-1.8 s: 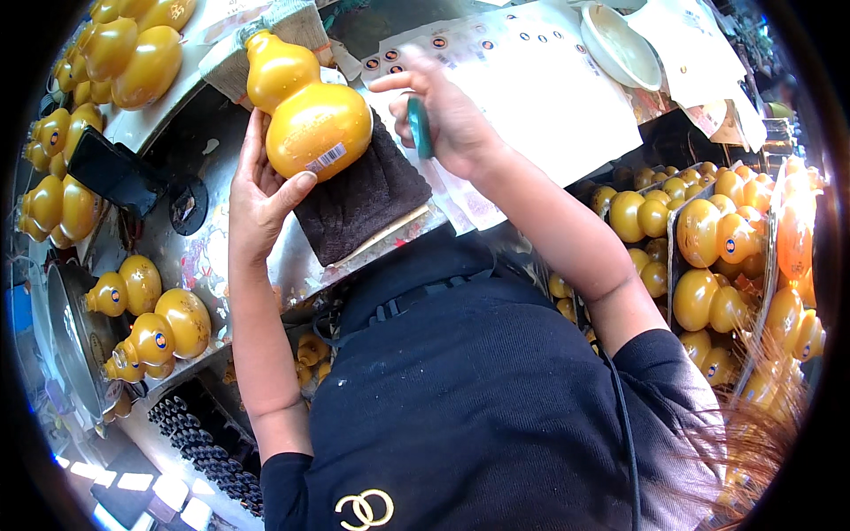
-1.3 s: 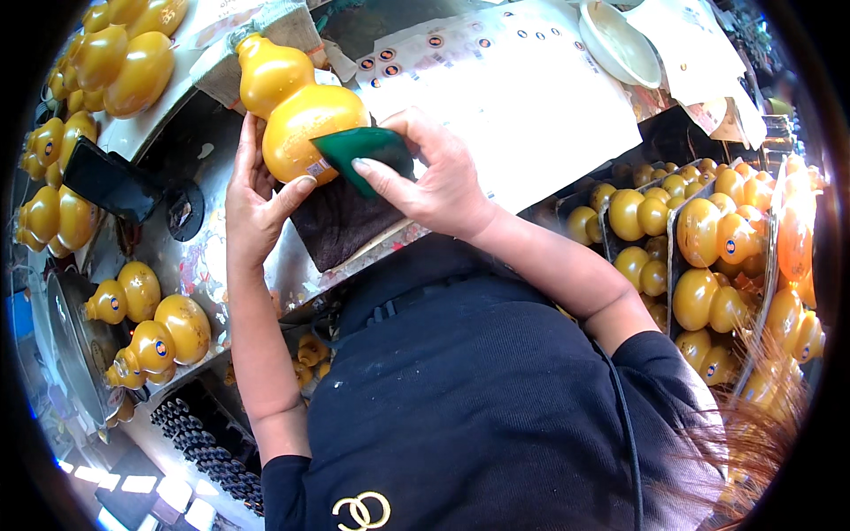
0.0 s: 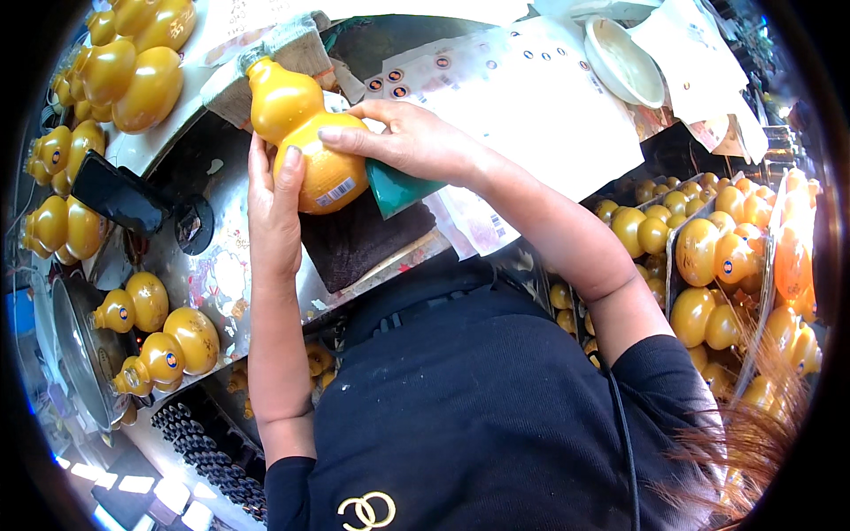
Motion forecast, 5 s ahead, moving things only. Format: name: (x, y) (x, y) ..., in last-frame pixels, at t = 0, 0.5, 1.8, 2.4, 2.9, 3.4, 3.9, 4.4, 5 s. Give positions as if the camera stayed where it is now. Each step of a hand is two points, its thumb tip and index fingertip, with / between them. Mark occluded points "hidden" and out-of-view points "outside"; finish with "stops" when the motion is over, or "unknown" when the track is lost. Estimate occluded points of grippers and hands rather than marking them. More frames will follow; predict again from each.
yellow gourd-shaped bottle: (309, 141) (310, 142) (314, 136) (309, 140) (317, 157) (312, 148) (307, 144) (304, 159) (319, 149)
green plastic squeegee: (400, 187) (400, 199) (315, 242) (360, 147) (304, 127) (303, 112) (355, 191) (427, 13) (451, 33)
left hand: (296, 147)/(271, 121) (283, 170)/(270, 134) (284, 174)/(271, 128) (288, 159)/(270, 127) (265, 167)/(272, 132) (257, 166)/(275, 134) (271, 175)/(273, 141) (334, 225)/(276, 176) (345, 205)/(283, 155)
right hand: (330, 136)/(349, 121) (344, 146)/(345, 126) (336, 244)/(330, 241) (358, 162)/(354, 117) (303, 137)/(275, 109) (309, 136)/(294, 103) (387, 211)/(384, 212) outside outside

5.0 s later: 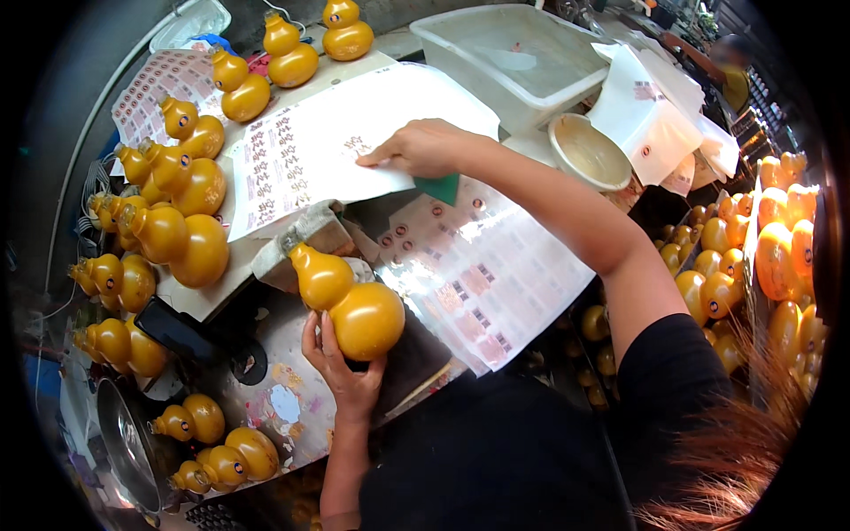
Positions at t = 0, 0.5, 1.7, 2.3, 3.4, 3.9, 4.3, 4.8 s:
green plastic squeegee: (440, 186) (425, 225) (447, 332) (445, 332) (440, 332) (439, 334) (415, 329) (420, 323)
gold calligraphy decal: (356, 147) (384, 158) (344, 326) (353, 324) stops
left hand: (378, 344)/(326, 314) (380, 341)/(325, 309) (341, 336)/(302, 292) (350, 343)/(317, 304) stops
right hand: (392, 156)/(367, 164) (396, 187)/(403, 197) (372, 328)/(376, 312) (378, 323)/(375, 275) (381, 323)/(377, 279) (383, 324)/(376, 282) (415, 334)/(412, 317) (415, 324)/(422, 306)

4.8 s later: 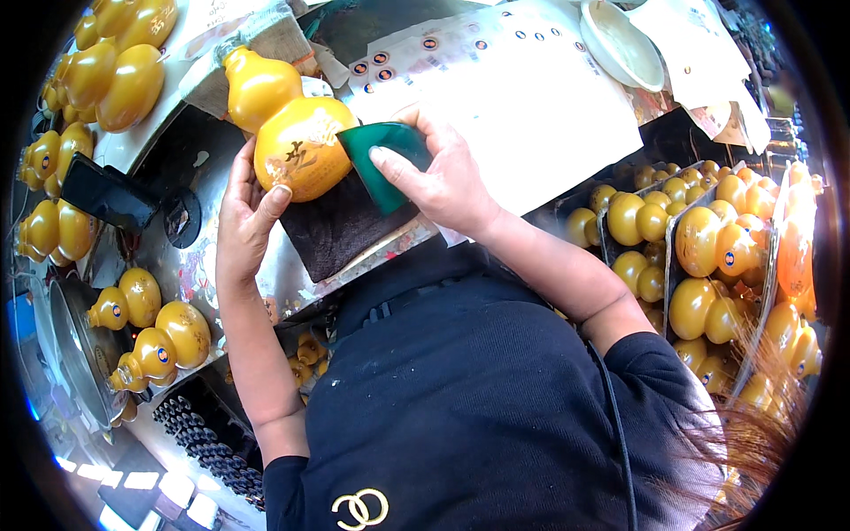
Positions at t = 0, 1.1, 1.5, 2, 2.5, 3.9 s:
green plastic squeegee: (384, 159) (411, 161) (391, 165) (386, 169) (394, 165) (397, 181)
left hand: (289, 184)/(264, 135) (288, 174)/(251, 126) (273, 168)/(268, 131) (248, 168)/(259, 136) (264, 147)/(263, 122) (248, 180)/(270, 140)
right hand: (377, 159)/(390, 139) (367, 103)/(376, 120) (317, 129)/(325, 117) (329, 117)/(327, 112) (303, 138)/(323, 120) (329, 135)/(326, 116)

